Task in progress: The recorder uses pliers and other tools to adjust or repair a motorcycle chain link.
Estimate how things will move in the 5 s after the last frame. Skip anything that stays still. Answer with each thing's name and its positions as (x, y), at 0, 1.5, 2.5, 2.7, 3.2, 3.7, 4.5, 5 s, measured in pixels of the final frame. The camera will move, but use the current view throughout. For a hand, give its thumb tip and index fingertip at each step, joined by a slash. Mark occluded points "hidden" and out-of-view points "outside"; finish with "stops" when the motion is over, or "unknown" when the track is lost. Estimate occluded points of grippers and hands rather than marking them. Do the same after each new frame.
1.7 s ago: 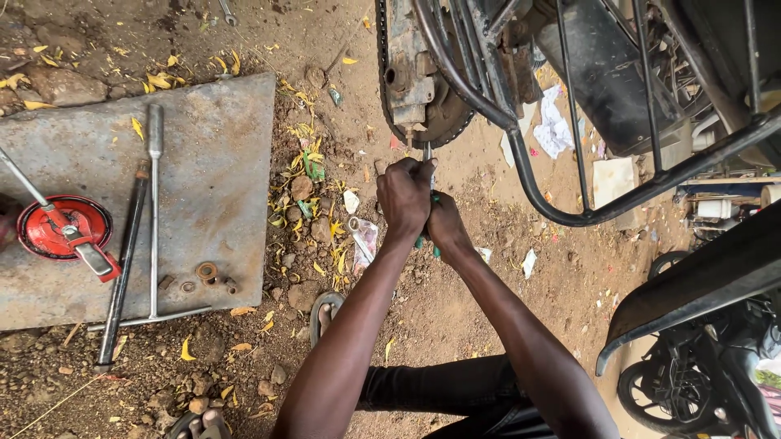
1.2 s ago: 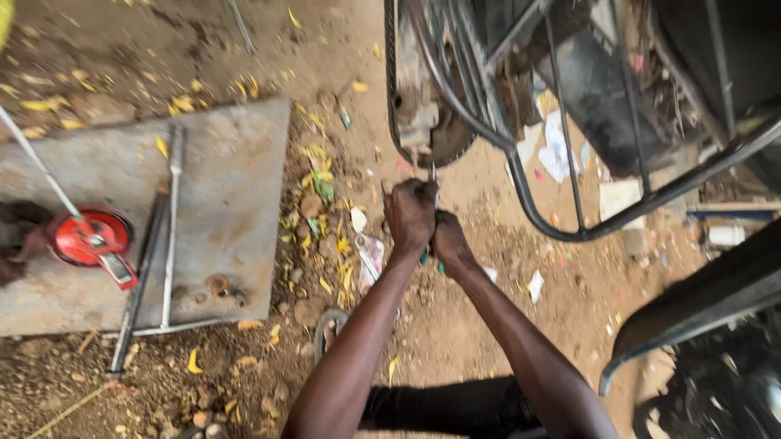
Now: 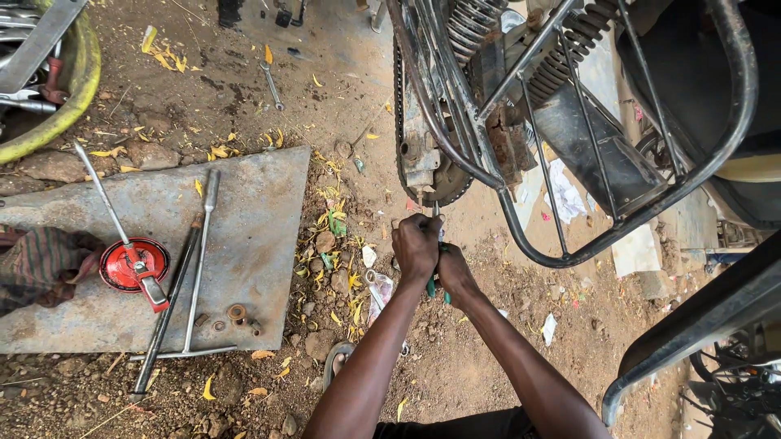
left hand: (437, 218)/(434, 232) (448, 210)/(440, 191) (446, 210)/(436, 195) (448, 211)/(438, 193) (446, 211)/(437, 193) (448, 214)/(438, 196) (449, 212)/(438, 199) (430, 210)/(428, 185)
right hand: (435, 250)/(426, 263) (437, 236)/(424, 245) (436, 233)/(423, 246) (436, 233)/(424, 247) (434, 232)/(421, 248) (435, 232)/(422, 247) (436, 229)/(423, 242) (429, 233)/(418, 246)

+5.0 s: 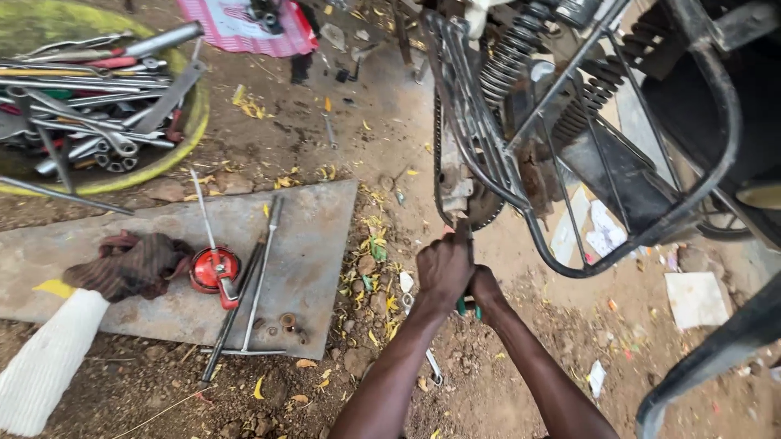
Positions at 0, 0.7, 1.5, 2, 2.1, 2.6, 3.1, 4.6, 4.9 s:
left hand: (462, 245)/(460, 224) (458, 212)/(469, 203) (465, 249)/(459, 247) (481, 261)/(481, 260) (483, 260)/(481, 263) (473, 255)/(471, 258) (474, 256)/(472, 260) (455, 246)/(464, 257) (462, 254)/(473, 265)

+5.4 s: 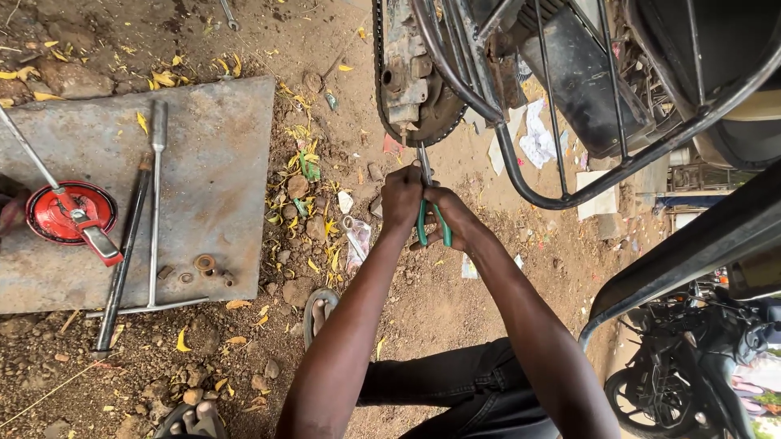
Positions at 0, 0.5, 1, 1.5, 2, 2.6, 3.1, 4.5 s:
left hand: (414, 166)/(427, 181) (414, 168)/(425, 186) (414, 165)/(431, 178) (428, 174)/(424, 182) (427, 177)/(424, 184) (428, 176)/(426, 182) (429, 171)/(425, 179) (398, 197)/(395, 201)

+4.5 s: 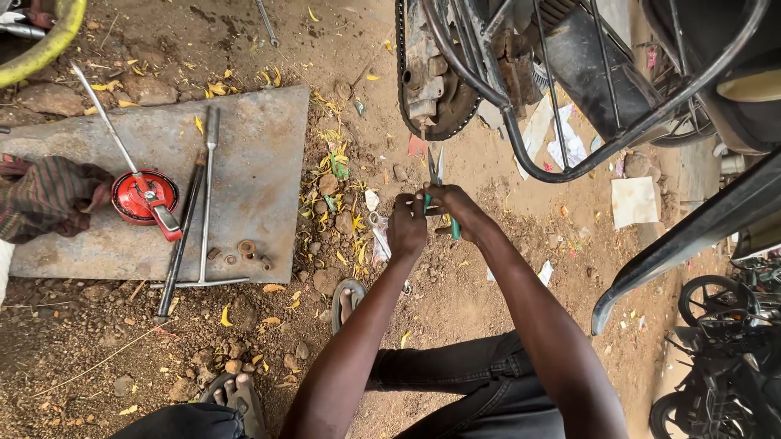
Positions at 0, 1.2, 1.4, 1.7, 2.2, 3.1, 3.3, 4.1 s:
green-handled long-nose pliers: (437, 193) (423, 193) (420, 192) (422, 186) (421, 187) (425, 211) (426, 209) (426, 190)
left hand: (416, 194)/(414, 199) (406, 200)/(414, 202) (402, 201)/(409, 198) (406, 193)/(400, 183) (403, 190)/(396, 188) (406, 210)/(403, 214) (407, 211)/(404, 214) (412, 199)/(409, 208)
right hand: (427, 186)/(419, 196) (412, 189)/(406, 199) (408, 192)/(404, 198) (410, 182)/(409, 187) (412, 181)/(411, 177) (417, 201)/(413, 196) (419, 203)/(414, 196) (416, 187)/(408, 187)

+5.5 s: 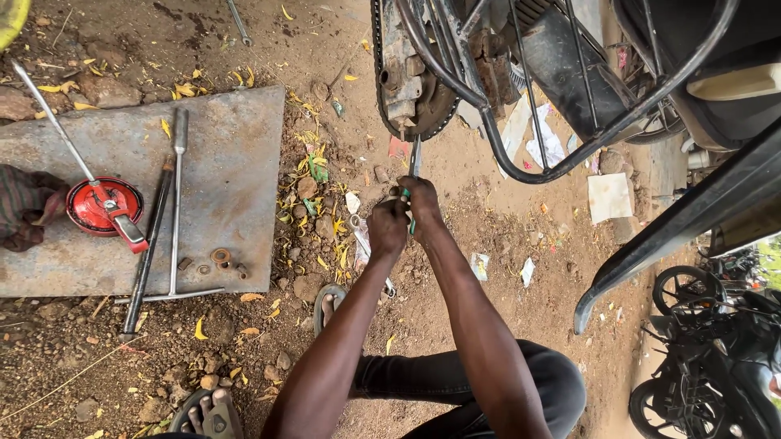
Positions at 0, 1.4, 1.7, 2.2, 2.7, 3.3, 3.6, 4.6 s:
green-handled long-nose pliers: (411, 184) (405, 175) (402, 176) (405, 178) (405, 176) (404, 173) (404, 173) (418, 204)
left hand: (399, 199)/(406, 210) (390, 197)/(398, 202) (387, 200)/(392, 200) (385, 200)/(395, 206) (394, 198)/(400, 207) (392, 198)/(396, 200) (391, 203)/(396, 204) (389, 173)/(388, 160)
right hand: (402, 180)/(397, 186) (389, 171)/(389, 171) (388, 168)/(389, 178) (392, 167)/(392, 176) (393, 166)/(395, 182) (391, 165)/(393, 180) (393, 166)/(393, 177) (408, 190)/(400, 198)

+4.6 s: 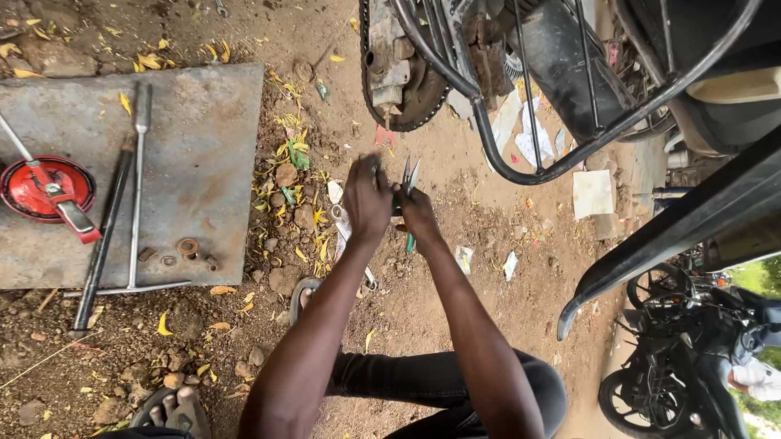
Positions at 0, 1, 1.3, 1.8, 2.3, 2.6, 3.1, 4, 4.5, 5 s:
green-handled long-nose pliers: (406, 202) (395, 211) (397, 204) (398, 179) (404, 182) (405, 184) (407, 187) (396, 181) stops
left hand: (377, 170)/(376, 156) (399, 150)/(396, 126) (377, 166)/(378, 158) (375, 187)/(385, 193) (392, 195)/(404, 195) (393, 196)/(401, 219) (394, 200)/(401, 213) (385, 201)/(389, 206) (372, 207)/(386, 212) (382, 207)/(395, 214)
right hand: (396, 187)/(388, 195) (385, 199)/(380, 198) (390, 191)/(383, 200) (388, 166)/(379, 174) (394, 171)/(385, 181) (393, 177)/(387, 188) (398, 178)/(386, 182) (387, 172)/(382, 181) (381, 175)/(378, 183) (388, 173)/(384, 184)

